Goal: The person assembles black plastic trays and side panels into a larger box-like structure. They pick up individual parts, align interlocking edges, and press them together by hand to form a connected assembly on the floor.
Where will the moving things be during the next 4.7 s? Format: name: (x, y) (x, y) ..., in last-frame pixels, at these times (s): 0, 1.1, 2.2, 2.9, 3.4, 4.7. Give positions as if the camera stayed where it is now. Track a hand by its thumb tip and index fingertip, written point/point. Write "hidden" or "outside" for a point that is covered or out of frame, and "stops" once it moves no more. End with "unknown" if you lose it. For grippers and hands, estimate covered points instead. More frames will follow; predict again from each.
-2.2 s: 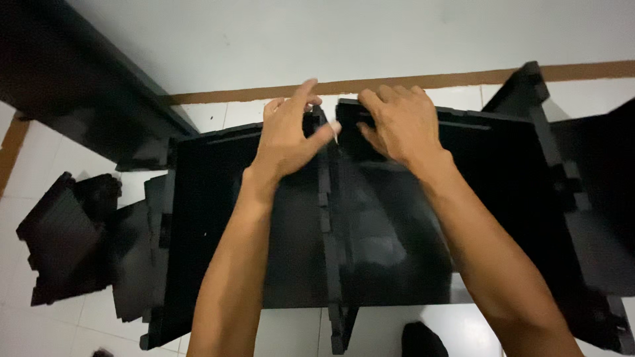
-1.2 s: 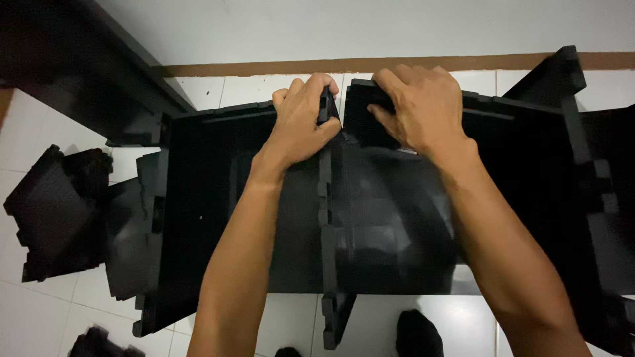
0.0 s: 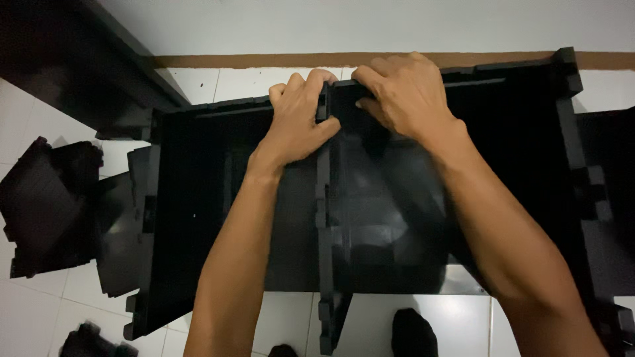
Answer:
black plastic shelf assembly: (397, 218) (400, 219) (393, 222) (389, 221) (372, 212) (354, 227)
black plastic side panel: (432, 114) (435, 116) (425, 116) (420, 110) (405, 112) (329, 132)
left hand: (331, 127)/(335, 88) (333, 127)/(332, 86) (329, 113)/(333, 86) (323, 107)/(322, 77) (351, 106)/(352, 73) (419, 97)/(443, 80)
right hand: (360, 103)/(358, 73) (358, 106)/(357, 80) (347, 96)/(362, 85) (339, 93)/(351, 78) (378, 151)/(390, 124) (443, 141)/(469, 72)

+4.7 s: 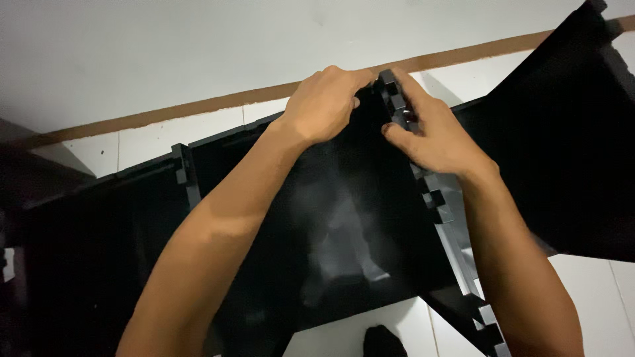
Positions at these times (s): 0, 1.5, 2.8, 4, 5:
black plastic shelf assembly: (327, 238) (322, 241) (303, 241) (284, 222) (282, 224)
black plastic side panel: (278, 149) (276, 147) (267, 155) (210, 182) (203, 179)
left hand: (355, 96)/(372, 77) (359, 95)/(371, 82) (341, 155)/(343, 151) (306, 158)/(313, 155) (302, 158)/(309, 156)
right hand: (388, 132)/(393, 65) (399, 130)/(402, 62) (394, 152)/(390, 149) (345, 117)/(334, 110) (351, 95)/(331, 95)

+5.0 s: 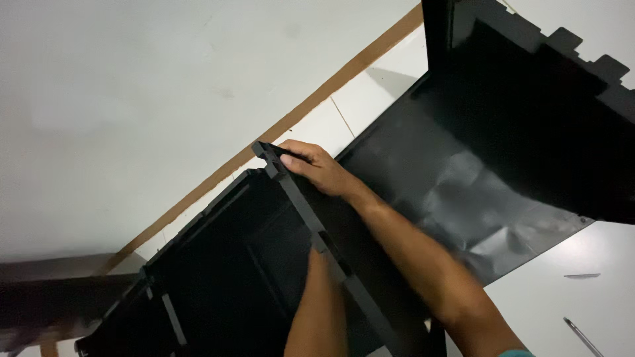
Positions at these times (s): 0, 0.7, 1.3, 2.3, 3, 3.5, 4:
black plastic shelf assembly: (293, 283) (292, 292) (310, 284) (314, 285) (320, 277) (336, 268) (302, 310)
black plastic side panel: (233, 253) (240, 250) (259, 236) (258, 236) (265, 215) (277, 202) (182, 294)
left hand: (310, 199)/(317, 193) (311, 198)/(319, 192) (329, 181)/(323, 187) (312, 196)/(321, 195) (338, 174)/(336, 184) (344, 170)/(343, 178) (271, 183)/(257, 173)
right hand: (286, 159)/(275, 163) (276, 159)/(269, 168) (297, 156)/(295, 168) (293, 163)/(288, 168) (320, 147)/(311, 139) (351, 146)/(345, 139) (307, 156)/(294, 143)

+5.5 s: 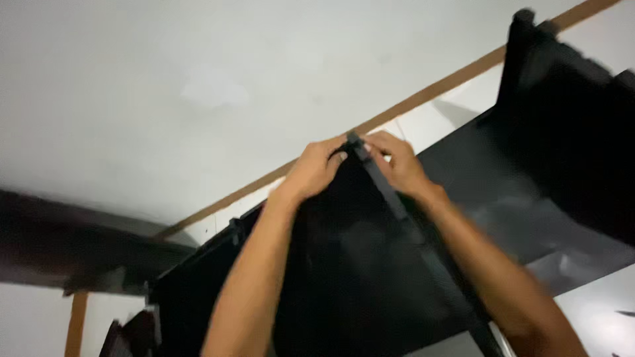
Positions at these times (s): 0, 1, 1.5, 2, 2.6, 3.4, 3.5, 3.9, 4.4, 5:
black plastic shelf assembly: (352, 273) (376, 263) (389, 262) (391, 253) (399, 254) (421, 246) (431, 237) (447, 236) (454, 236) (460, 235)
black plastic side panel: (303, 203) (307, 186) (339, 207) stops
left hand: (347, 150)/(352, 130) (314, 170)/(313, 163) (273, 185)/(276, 194) (268, 185)/(265, 186) (250, 193)/(244, 183) (239, 227)/(214, 209) (232, 230)/(209, 213) (219, 225)/(212, 219) (229, 226)/(218, 211) (227, 225)/(218, 206)
right hand: (368, 144)/(360, 132) (398, 130)/(391, 117) (402, 114)/(399, 114) (414, 104)/(415, 106) (428, 101)/(422, 84) (424, 131)/(420, 98) (407, 156)/(394, 125) (336, 180)/(351, 162) (334, 185)/(339, 161) (328, 178)/(329, 159)

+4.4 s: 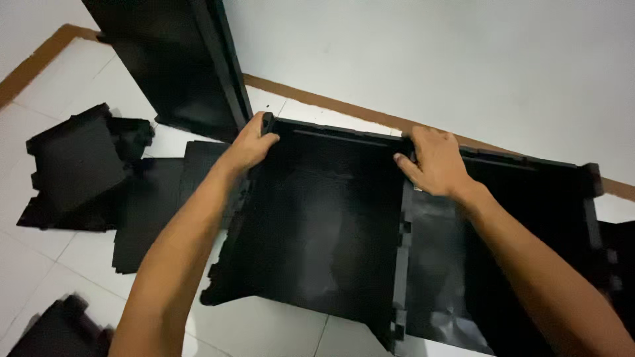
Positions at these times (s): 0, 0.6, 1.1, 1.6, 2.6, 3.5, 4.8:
black plastic shelf assembly: (466, 253) (470, 254) (426, 227) (411, 218) (372, 211) (367, 218) (379, 226)
black plastic side panel: (491, 183) (491, 183) (491, 183) (491, 183) (409, 144) (379, 148) (384, 153)
left hand: (276, 133)/(271, 114) (275, 130)/(275, 109) (246, 118)/(227, 92) (424, 140)/(411, 94) (464, 146)/(445, 114) (462, 156)/(449, 122) (451, 135)/(464, 133)
right hand: (398, 157)/(412, 140) (397, 148)/(405, 133) (370, 127)/(384, 105) (624, 162)/outside outside (488, 174)/(502, 139) (480, 144)/(468, 132)

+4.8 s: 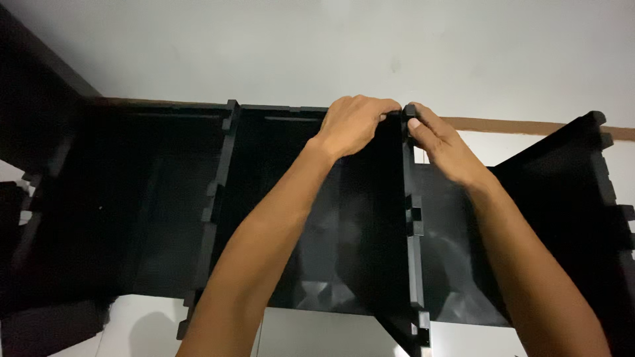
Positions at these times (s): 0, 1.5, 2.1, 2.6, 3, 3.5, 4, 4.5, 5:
black plastic shelf assembly: (322, 218) (284, 252) stops
black plastic side panel: (317, 139) (312, 186) stops
black plastic side panel: hidden (120, 231) (120, 231) (136, 232) (115, 243) outside (221, 35) (414, 58) (404, 61)
left hand: (382, 114)/(395, 110) (225, 210)/(216, 182) (95, 310)/(87, 298) (89, 299)/(83, 289) (78, 292)/(77, 285) (72, 273)/(69, 271) (169, 161)/(137, 125) (352, 119)/(335, 86) (342, 131)/(343, 109)
right hand: (410, 119)/(399, 109) (322, 193)/(318, 160) (71, 355)/(49, 331) (117, 295)/(113, 286) (109, 294)/(100, 292) (19, 323)/outside (218, 101)/(234, 40) (405, 130)/(426, 95) (452, 96)/(473, 81)

